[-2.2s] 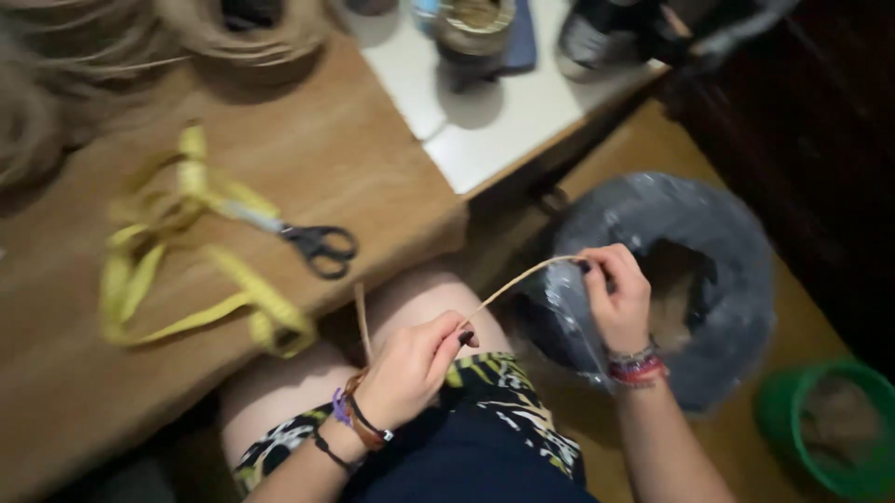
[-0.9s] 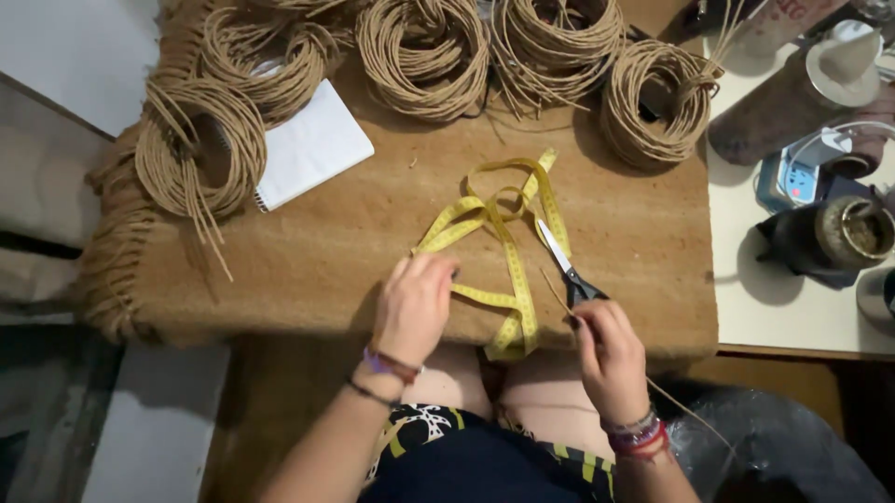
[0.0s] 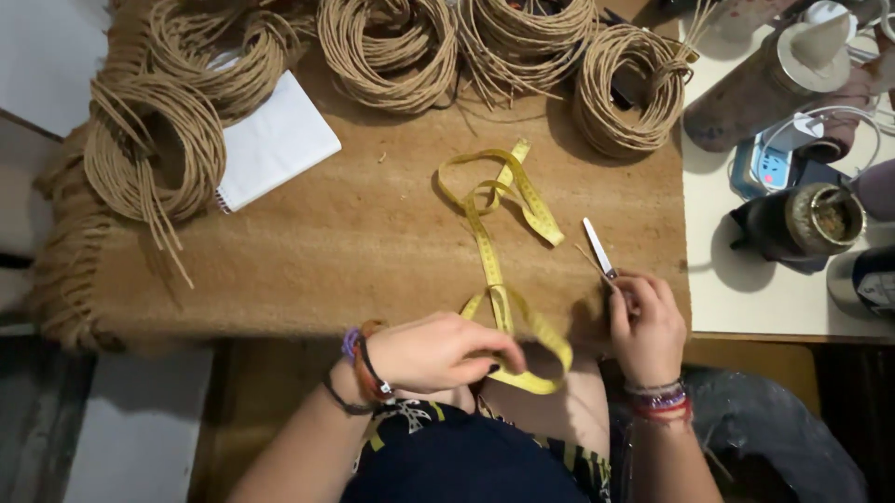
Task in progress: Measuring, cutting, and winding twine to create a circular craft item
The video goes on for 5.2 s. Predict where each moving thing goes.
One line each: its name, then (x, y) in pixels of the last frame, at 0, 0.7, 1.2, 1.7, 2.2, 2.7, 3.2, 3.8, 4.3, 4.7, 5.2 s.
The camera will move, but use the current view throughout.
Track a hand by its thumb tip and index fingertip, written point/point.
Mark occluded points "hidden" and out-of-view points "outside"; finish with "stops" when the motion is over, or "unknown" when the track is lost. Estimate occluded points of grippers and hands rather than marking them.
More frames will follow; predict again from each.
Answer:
yellow measuring tape: (492, 265) (485, 317) (490, 347) (494, 347) (500, 358) (520, 368) (513, 367) (546, 419) (520, 425) (528, 422) (508, 428)
length of brown twine: (604, 277) (485, 415) (505, 401) (502, 428) (485, 419) (450, 391) (493, 435) (463, 455) (475, 407) (494, 441) (481, 406)
left hand: (495, 364)/(517, 364) (466, 413)/(471, 395) (454, 410)/(471, 392) (478, 436)/(489, 408) (435, 402)/(452, 392) (332, 359)/(344, 347) (480, 434)/(468, 427) (413, 422)/(412, 400) (386, 406)/(394, 408) (484, 442)/(487, 404) (395, 408)/(400, 411)
right hand: (612, 289)/(614, 283) (502, 429)/(505, 436) (528, 429)/(517, 427) (525, 442)/(527, 453) (529, 439)/(507, 432) (565, 431)/(563, 451) (522, 444)/(526, 465) (535, 444)/(543, 468) (575, 424)/(572, 446) (530, 442)/(534, 461) (581, 413)/(575, 429)

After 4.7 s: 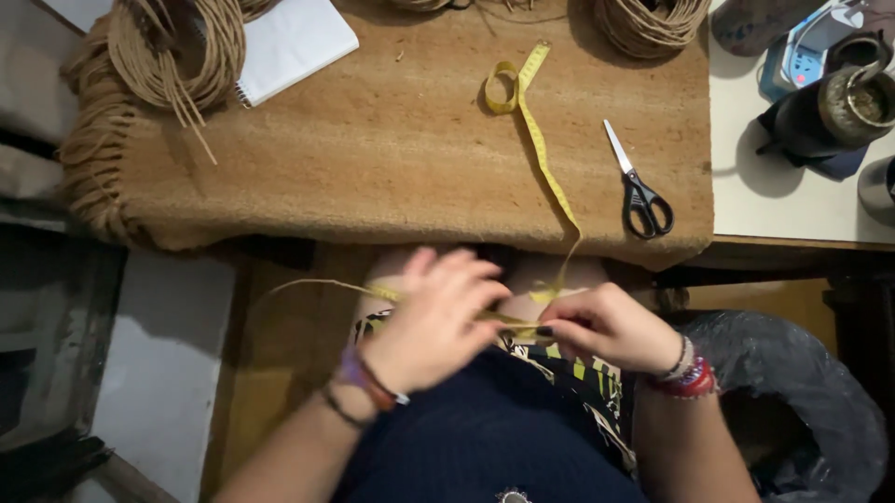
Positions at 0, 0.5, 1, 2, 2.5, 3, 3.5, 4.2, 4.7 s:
yellow measuring tape: (545, 291) (525, 303) (563, 269) (517, 307) (515, 308) (514, 305) (528, 276) (529, 154) (581, 23)
length of brown twine: (510, 326) (498, 297) (526, 317) (494, 299) (494, 299) (492, 298) (508, 281) (570, 146) (488, 183)
left hand: (501, 324)/(504, 291) (413, 295)/(418, 301) (519, 320)/(521, 317) (426, 297)/(425, 307) (411, 295)/(405, 311) (402, 291)/(400, 307) (441, 310)/(457, 317) (516, 162)/(522, 141) (561, 2)/(573, 15)
right hand: (546, 326)/(550, 345) (598, 304)/(591, 321) (533, 319)/(536, 337) (562, 308)/(548, 311) (575, 304)/(564, 311) (582, 301)/(563, 307) (590, 269)/(573, 265) (639, 153)/(618, 145) (517, 181)/(497, 188)

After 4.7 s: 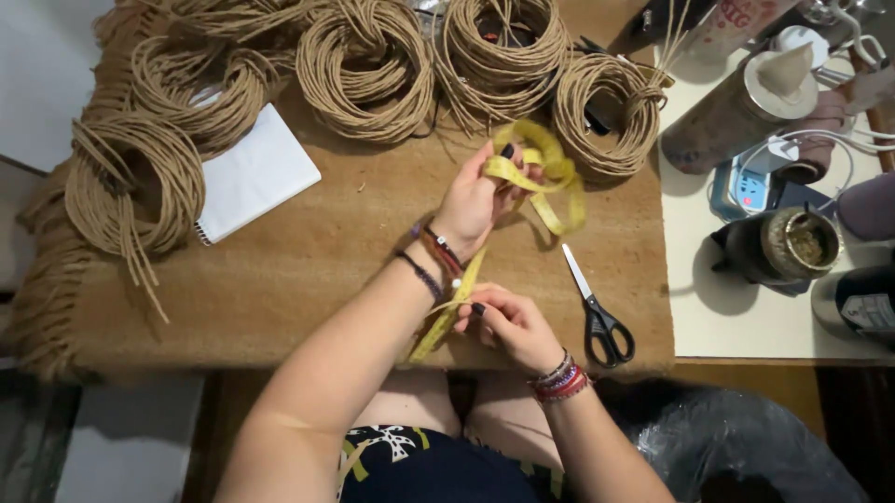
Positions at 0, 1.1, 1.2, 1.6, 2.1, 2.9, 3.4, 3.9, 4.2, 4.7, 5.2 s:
yellow measuring tape: (529, 175) (481, 231) (477, 236) (466, 228) (462, 215) stops
length of brown twine: (450, 305) (448, 300) (449, 303) (450, 366) (499, 353) (495, 432) (467, 443) outside (450, 453) outside (479, 486)
left hand: (509, 150)/(522, 160) (494, 267)/(477, 218) (461, 274)/(443, 236) (493, 320)/(509, 296) (491, 322)/(496, 302) (489, 443)/(495, 438) (436, 409)/(449, 407) outside/(497, 461) (411, 470)/(425, 472) outside/(487, 502) outside/(429, 442)
right hand: (478, 304)/(459, 309) (493, 307)/(474, 305) (493, 309)/(478, 305) (489, 359)/(473, 358) (525, 361)/(509, 351) (505, 434)/(481, 435) (510, 485)/(494, 488) outside (588, 492)/(574, 476) outside (553, 496)/(547, 483)

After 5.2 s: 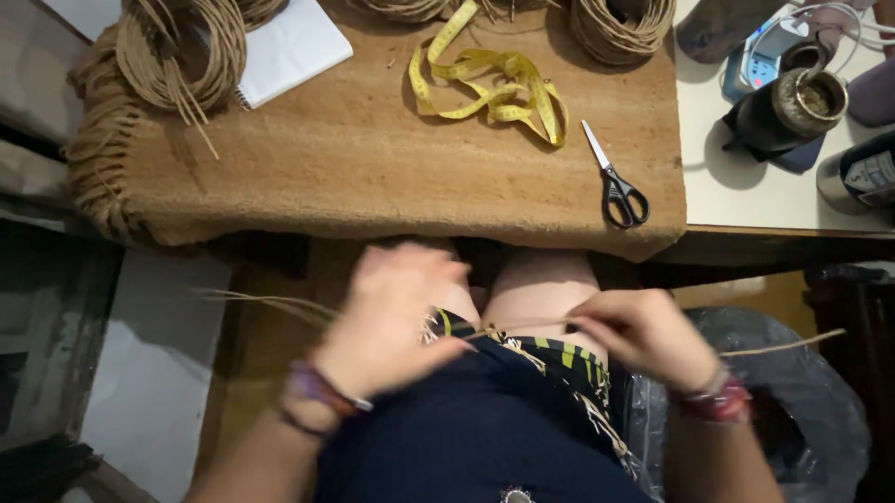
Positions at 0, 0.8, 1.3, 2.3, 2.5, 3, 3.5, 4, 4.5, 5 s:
length of brown twine: (503, 328) (515, 324) (512, 266) (518, 243) (443, 259) (493, 269) (502, 274) (515, 303) (510, 310) (517, 315)
left hand: (466, 347)/(461, 271) (503, 357)/(514, 274) (493, 282)/(518, 286) (453, 225)/(399, 170) (539, 332)/(555, 259) (391, 273)/(389, 267) (413, 283)/(423, 285) (478, 315)/(477, 317) (510, 320)/(497, 315) (510, 341)/(518, 283)
right hand: (574, 328)/(568, 323) (544, 324)/(537, 324) (539, 282)/(526, 296) (543, 269)/(532, 289) (526, 296)/(535, 306) (630, 298)/(635, 309) (612, 293)/(596, 284) (568, 305)/(556, 304) (520, 317)/(527, 314) (525, 308)/(505, 294)

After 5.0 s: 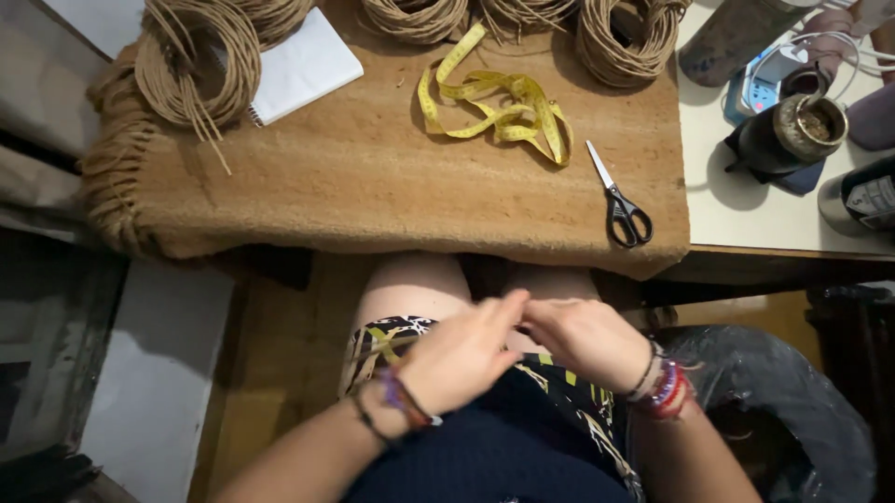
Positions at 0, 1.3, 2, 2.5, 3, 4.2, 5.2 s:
length of brown twine: (520, 330) (442, 269) (493, 281) (504, 286) (512, 309) (523, 275) (447, 267)
left hand: (514, 357)/(522, 298) (539, 325)/(574, 272) (407, 310)/(401, 273) (405, 289)/(412, 283) (469, 314)/(475, 310) (509, 296)/(536, 289) (564, 368)/(580, 297)
right hand: (529, 323)/(509, 308) (526, 323)/(530, 316) (632, 320)/(623, 295) (624, 319)/(623, 322) (574, 319)/(563, 321) (537, 269)/(508, 261) (538, 325)/(524, 321)

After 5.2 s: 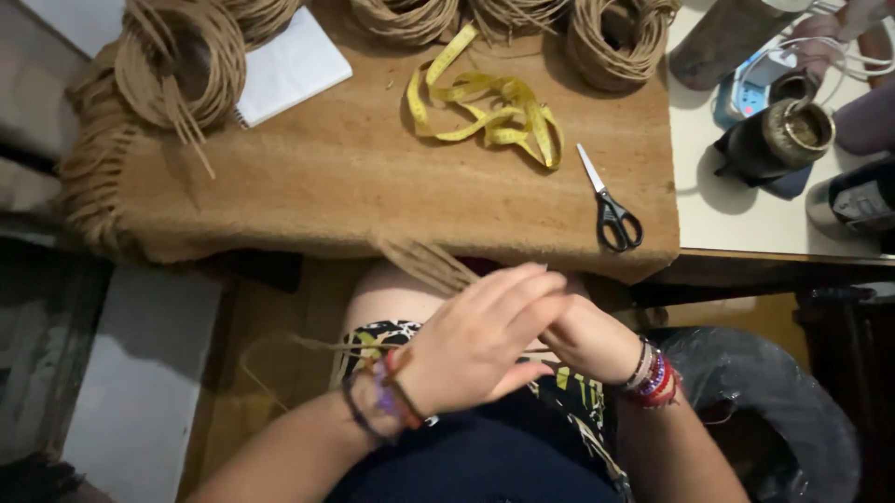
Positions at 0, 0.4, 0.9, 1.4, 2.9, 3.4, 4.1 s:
black-handled scissors: (607, 204) (607, 204) (607, 204) (607, 204) (606, 201) (612, 220) (518, 293)
length of brown twine: (436, 268) (484, 288) (515, 323) (508, 332) (519, 267) (477, 248) (489, 303)
left hand: (553, 370)/(569, 299) (420, 281)/(412, 289) (500, 333)/(496, 326) (504, 348)/(511, 286) (505, 281)/(499, 289) (454, 265)/(460, 271) (468, 309)/(463, 330)
right hand: (528, 326)/(514, 323) (606, 315)/(592, 307) (539, 324)/(536, 325) (515, 342)/(515, 325) (612, 243)/(627, 211) (604, 266)/(620, 232) (502, 346)/(504, 319)

